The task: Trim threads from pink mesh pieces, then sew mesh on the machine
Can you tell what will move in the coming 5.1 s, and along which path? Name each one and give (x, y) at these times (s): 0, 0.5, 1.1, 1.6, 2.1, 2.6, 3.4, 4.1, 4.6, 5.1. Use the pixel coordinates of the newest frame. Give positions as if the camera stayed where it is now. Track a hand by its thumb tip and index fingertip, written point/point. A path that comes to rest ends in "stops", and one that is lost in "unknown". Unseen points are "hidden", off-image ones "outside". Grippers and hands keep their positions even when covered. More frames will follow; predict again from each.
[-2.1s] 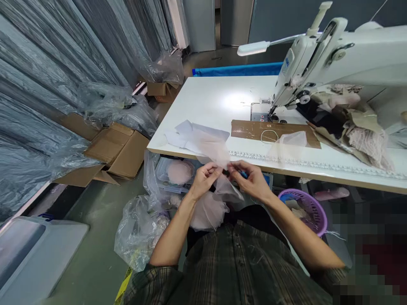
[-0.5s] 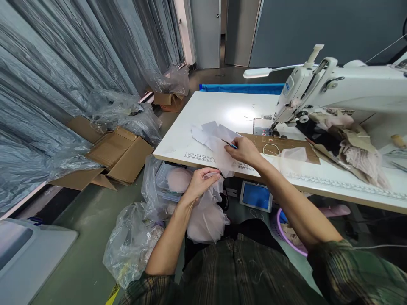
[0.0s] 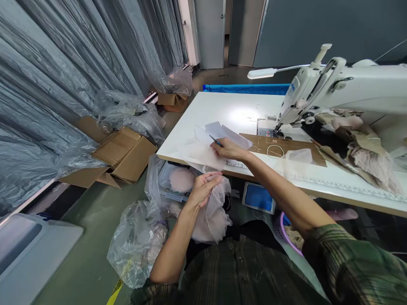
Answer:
blue thread snips: (217, 141) (239, 166) (224, 173) (222, 175) (222, 176) (225, 178) (236, 182) (228, 182) (232, 186) (256, 186)
pink mesh piece: (217, 191) (216, 186) (210, 192) (209, 193) (209, 193) (211, 194) (208, 165) (208, 176) (214, 185) (243, 200)
left hand: (224, 177)/(221, 175) (225, 180)/(222, 175) (222, 182)/(221, 178) (221, 182)/(220, 179) (220, 183)/(219, 180) (221, 186)/(220, 179) (204, 176)/(216, 164) (209, 178)/(209, 182) (215, 189)/(216, 188) (239, 201)/(236, 184)
right hand: (212, 144)/(212, 149) (231, 163)/(225, 167) (223, 175)/(225, 189) (221, 176)/(224, 189) (220, 176)/(224, 190) (224, 180)/(226, 187) (229, 180)/(226, 170) (231, 175)/(223, 190) (225, 183)/(223, 192) (242, 189)/(241, 191)

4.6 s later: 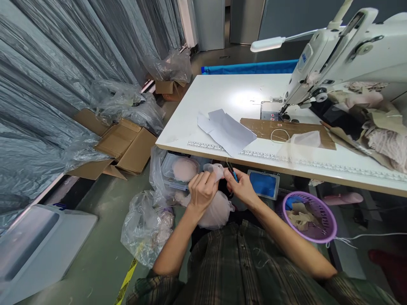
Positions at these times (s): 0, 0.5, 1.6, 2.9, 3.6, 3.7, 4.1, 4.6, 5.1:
blue thread snips: (233, 173) (258, 172) (266, 130) (246, 148) (251, 163) (247, 165) (237, 166) (236, 168) (233, 139)
pink mesh piece: (215, 173) (244, 186) (231, 158) (221, 168) (231, 178) (229, 180) (223, 182) (223, 184) (215, 185)
pink mesh piece: (209, 142) (209, 142) (209, 142) (209, 142) (209, 142) (209, 142) (209, 142) (209, 142) (226, 156)
left hand: (216, 177)/(217, 176) (240, 188)/(237, 171) (235, 145)/(235, 147) (242, 150)/(239, 155) (243, 164)/(241, 166) (241, 166)/(239, 166) (235, 166)/(233, 169) (234, 169)/(233, 170) (231, 168)/(231, 170)
right hand: (226, 170)/(225, 179) (244, 176)/(243, 178) (266, 134)/(264, 134) (244, 148)/(243, 148) (255, 159)/(246, 173) (252, 162)/(242, 178) (239, 164)/(235, 176) (238, 166)/(234, 177) (230, 142)/(226, 147)

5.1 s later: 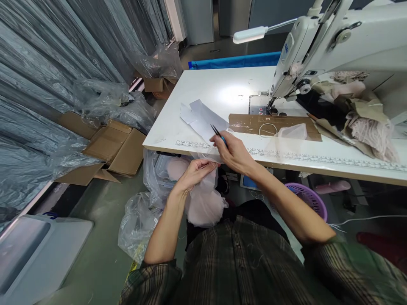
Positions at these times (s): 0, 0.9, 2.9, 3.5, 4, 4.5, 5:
blue thread snips: (220, 136) (249, 122) hidden hidden (217, 127) (211, 167) (216, 165)
red and yellow scissors: outside outside outside (206, 107) (212, 116) stops
pink mesh piece: (205, 184) (195, 165) (199, 159) (200, 157) (198, 149) (198, 179) (195, 199)
pink mesh piece: (213, 154) (234, 137) (246, 133) stops
left hand: (219, 166)/(220, 168) (199, 139)/(202, 140) (204, 134)/(207, 135) (204, 136)/(208, 136) (196, 141)/(200, 139) (195, 175)/(193, 174) (191, 172)/(188, 182)
right hand: (216, 140)/(213, 145) (247, 123)/(242, 128) outside (202, 114)/(210, 115) (201, 127)/(204, 131) (200, 177)/(208, 179) (202, 169)/(208, 176)

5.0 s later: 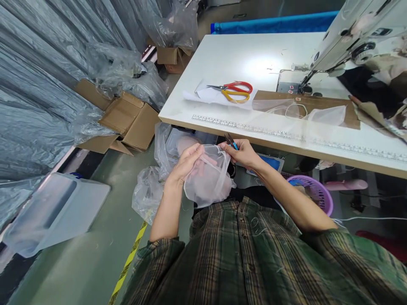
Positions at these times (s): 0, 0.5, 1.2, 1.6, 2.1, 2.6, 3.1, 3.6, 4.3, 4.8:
blue thread snips: (232, 142) (239, 140) (239, 164) (238, 173) (241, 168) (239, 170) (239, 167) (233, 175) (233, 174) (239, 184)
pink mesh piece: (207, 172) (204, 163) (219, 172) (218, 181) (222, 185) (220, 187) (220, 187) (218, 186) (220, 187) (215, 187)
left hand: (206, 145)/(202, 156) (199, 144)/(201, 155) (233, 197)/(231, 195) (229, 185)/(225, 168) (230, 180)/(225, 172) (229, 179)/(227, 178) (229, 178)/(226, 180) (226, 179)/(223, 180) (228, 178)/(224, 181) (205, 198)/(203, 199)
right hand: (218, 144)/(222, 153) (228, 141)/(226, 147) (224, 171)/(225, 172) (225, 179)/(227, 181) (228, 171)/(227, 174) (229, 175)/(227, 175) (230, 171)/(228, 175) (231, 175)/(236, 188) (230, 175)/(230, 181) (229, 186)/(232, 191)

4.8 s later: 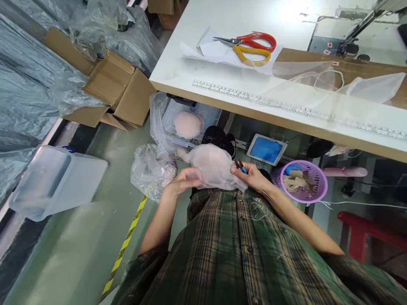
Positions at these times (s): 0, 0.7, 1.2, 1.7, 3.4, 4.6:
blue thread snips: (242, 168) (236, 153) (250, 186) outside (232, 153) (235, 155)
pink mesh piece: (215, 169) (211, 162) (222, 194) (238, 200) (203, 176) hidden
pink mesh piece: (373, 92) (373, 92) (373, 92) (362, 100) (210, 161) (211, 164)
left hand: (203, 182)/(201, 181) (196, 148)/(194, 151) (203, 193)/(202, 196) (234, 202)/(230, 203) (191, 160)/(192, 163) (198, 143)/(194, 134)
right hand: (230, 170)/(232, 174) (227, 152)/(230, 160) (239, 196)/(239, 200) outside/(387, 109) (227, 160)/(230, 157) (225, 155)/(228, 153)

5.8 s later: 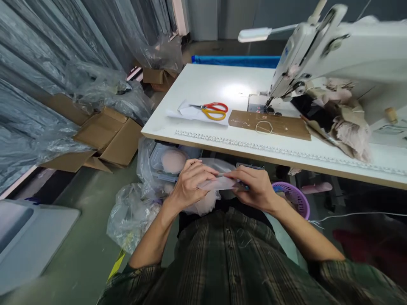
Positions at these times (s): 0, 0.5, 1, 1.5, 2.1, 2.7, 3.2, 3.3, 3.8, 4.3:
blue thread snips: hidden (225, 195) (221, 181) (220, 178) (217, 176) (218, 184) (211, 173) (213, 173) (217, 170) (216, 171)
pink mesh piece: (218, 176) (199, 194) stops
left hand: (214, 183)/(215, 184) (184, 183)/(184, 186) (186, 183)/(179, 175) (207, 179)/(205, 180) (206, 175)/(203, 178) (205, 180)/(205, 181) (207, 181)/(206, 182) (207, 182)/(207, 181) (207, 180)/(207, 174) (208, 182)/(207, 168)
right hand: (230, 187)/(223, 181) (215, 186)/(216, 189) (212, 186)/(214, 185) (211, 179)/(213, 184) (207, 183)/(211, 185) (210, 189)/(213, 190) (204, 176)/(206, 178) (204, 175)/(207, 179) (208, 170)/(209, 174) (203, 174)/(209, 178)

